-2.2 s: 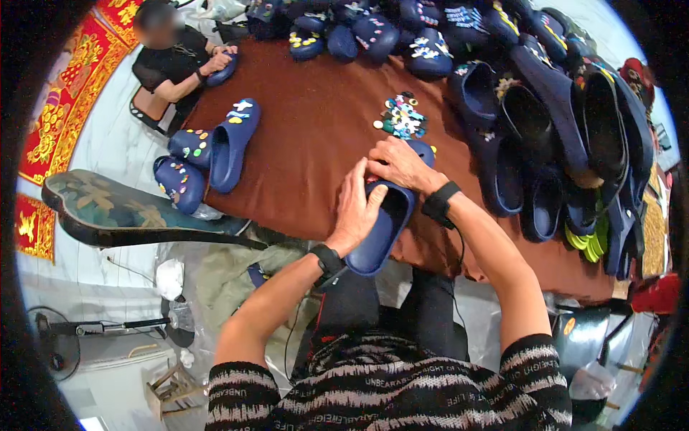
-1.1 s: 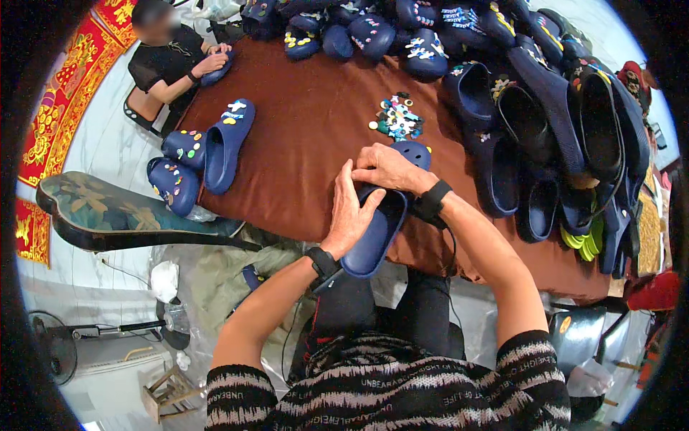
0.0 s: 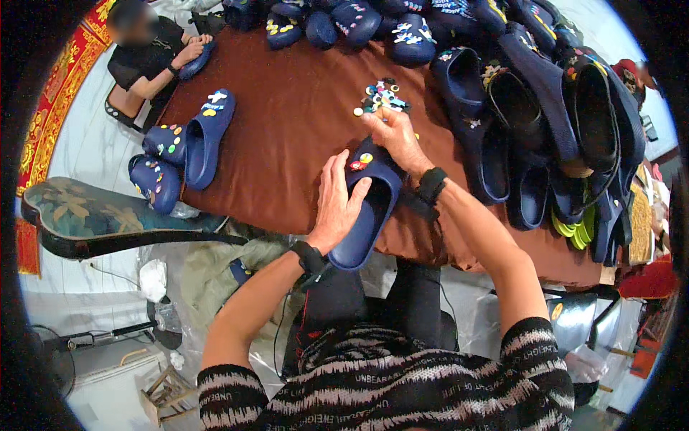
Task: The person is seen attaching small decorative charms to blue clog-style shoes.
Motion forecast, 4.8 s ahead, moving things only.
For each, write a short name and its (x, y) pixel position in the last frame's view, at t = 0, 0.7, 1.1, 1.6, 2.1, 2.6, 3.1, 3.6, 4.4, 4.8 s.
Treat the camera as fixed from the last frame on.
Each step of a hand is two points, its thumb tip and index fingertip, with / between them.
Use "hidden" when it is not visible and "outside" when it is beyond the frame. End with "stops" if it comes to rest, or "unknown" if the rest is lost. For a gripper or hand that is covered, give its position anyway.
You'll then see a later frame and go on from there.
red charm: (356, 166) (360, 167) (365, 155) (371, 138) (378, 122) (350, 106) (325, 94) stops
left hand: (368, 179)/(344, 151) (365, 178)/(356, 165) (359, 163)/(353, 165) (367, 166)/(365, 161) (379, 119)/(379, 113) (349, 148)/(352, 133) (352, 191)/(348, 168) stops
right hand: (362, 114)/(374, 134) (361, 161)/(367, 158) (359, 155)/(363, 154) (362, 152)/(366, 151) (363, 147)/(367, 145) (354, 165)/(377, 147) (361, 155)/(369, 151) (364, 154)/(370, 155) (372, 165)/(376, 158) (364, 166)/(367, 162)

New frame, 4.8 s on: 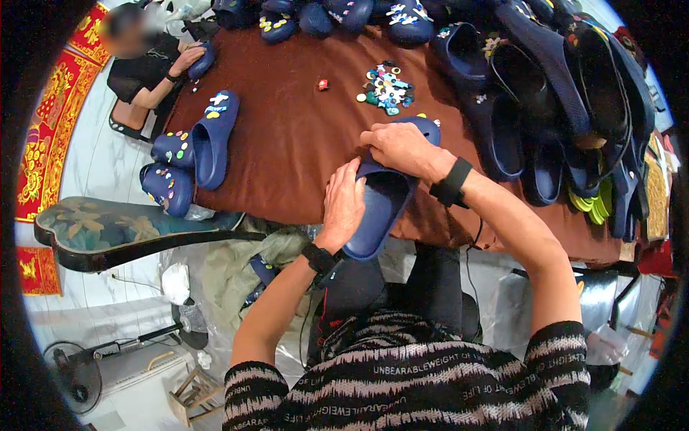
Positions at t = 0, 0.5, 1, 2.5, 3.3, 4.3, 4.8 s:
navy blue clog: (385, 192) (386, 191) (385, 190) (372, 184) (372, 184) (386, 189) (384, 189)
round yellow charm: hidden hidden hidden hidden (417, 112) (411, 136) (406, 140)
pink and yellow charm: (436, 123) (436, 123) (436, 123) (421, 122) (410, 108) stops
yellow heart charm: (421, 115) (421, 115) (421, 115) (412, 119) (399, 108) stops
right hand: (369, 151)/(372, 147) (365, 154)/(373, 145) (368, 152)/(376, 147) (417, 133)/(427, 122) (417, 109)/(414, 109) (412, 131)/(415, 132) (403, 138)/(420, 144)

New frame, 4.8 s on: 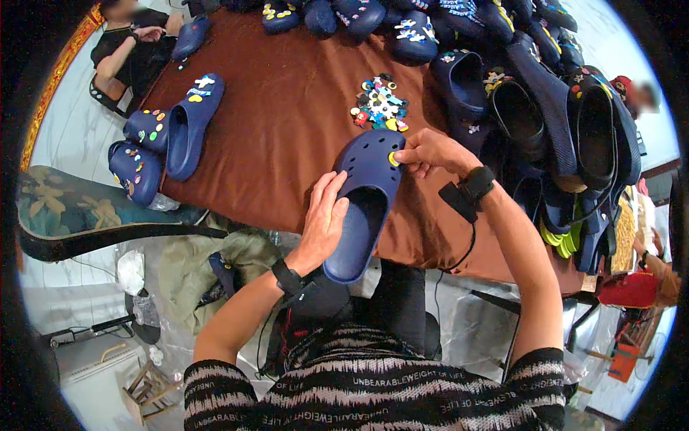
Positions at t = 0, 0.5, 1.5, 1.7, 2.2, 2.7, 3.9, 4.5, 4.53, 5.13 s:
round yellow charm: (394, 158) (388, 159) (397, 175) (396, 177) (411, 172) (401, 181) (399, 167) (396, 178) (396, 178) (388, 179)
right hand: (392, 156)/(407, 165) (387, 157)/(402, 161) (399, 170)/(400, 175) (397, 173)/(400, 177) (413, 173)/(407, 176) (402, 176)/(401, 181) (404, 168)/(392, 167) (401, 184)/(396, 174) (401, 185)/(396, 174) (394, 185)/(392, 165)

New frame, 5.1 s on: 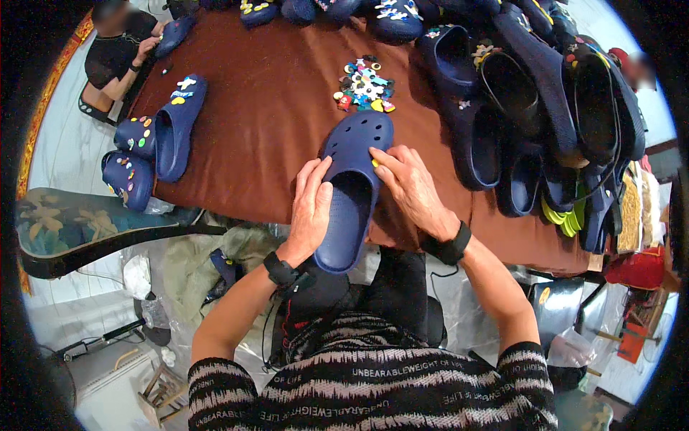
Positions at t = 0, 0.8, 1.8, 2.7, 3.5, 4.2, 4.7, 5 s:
white and blue charm: hidden hidden (379, 89) (378, 129) (375, 128) (377, 128) stops
right hand: (382, 169)/(379, 149) (378, 163)/(392, 170) (379, 93)/(385, 89) (388, 139)/(383, 129) (389, 144)/(380, 136) (383, 137)/(389, 131) (415, 112)/(414, 111) (390, 120)/(386, 108)

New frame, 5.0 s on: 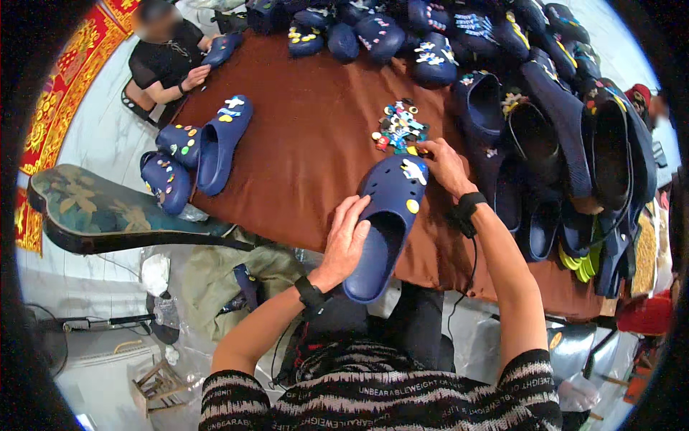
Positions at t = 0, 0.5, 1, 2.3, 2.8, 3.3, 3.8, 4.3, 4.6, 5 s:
pink and yellow charm: (421, 150) (422, 142) hidden hidden hidden hidden hidden hidden hidden (390, 171)
right hand: (421, 161)/(417, 149) (422, 145)/(424, 141) (392, 165)/(390, 161) (393, 161)/(387, 156) (393, 163)/(390, 161) (388, 161)/(386, 159) (393, 171)/(393, 171) (399, 177)/(393, 176) (397, 174)/(391, 170) (400, 180)/(390, 173)

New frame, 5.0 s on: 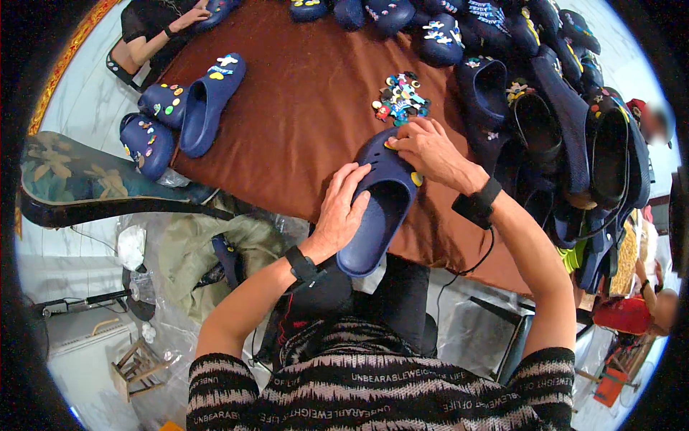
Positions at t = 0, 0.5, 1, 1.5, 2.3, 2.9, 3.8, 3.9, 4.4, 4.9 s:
red charm: (382, 112) (380, 113) (397, 116) (417, 121) (414, 163) (407, 165) (416, 166) stops
right hand: (399, 153)/(389, 146) (385, 115)/(381, 112) (388, 112)/(385, 108) (418, 122)/(413, 122) (410, 163)/(418, 169) (404, 170)/(422, 172) (412, 169)/(421, 173) (411, 170)/(421, 175) (410, 171)/(420, 170) (412, 170)/(427, 167)

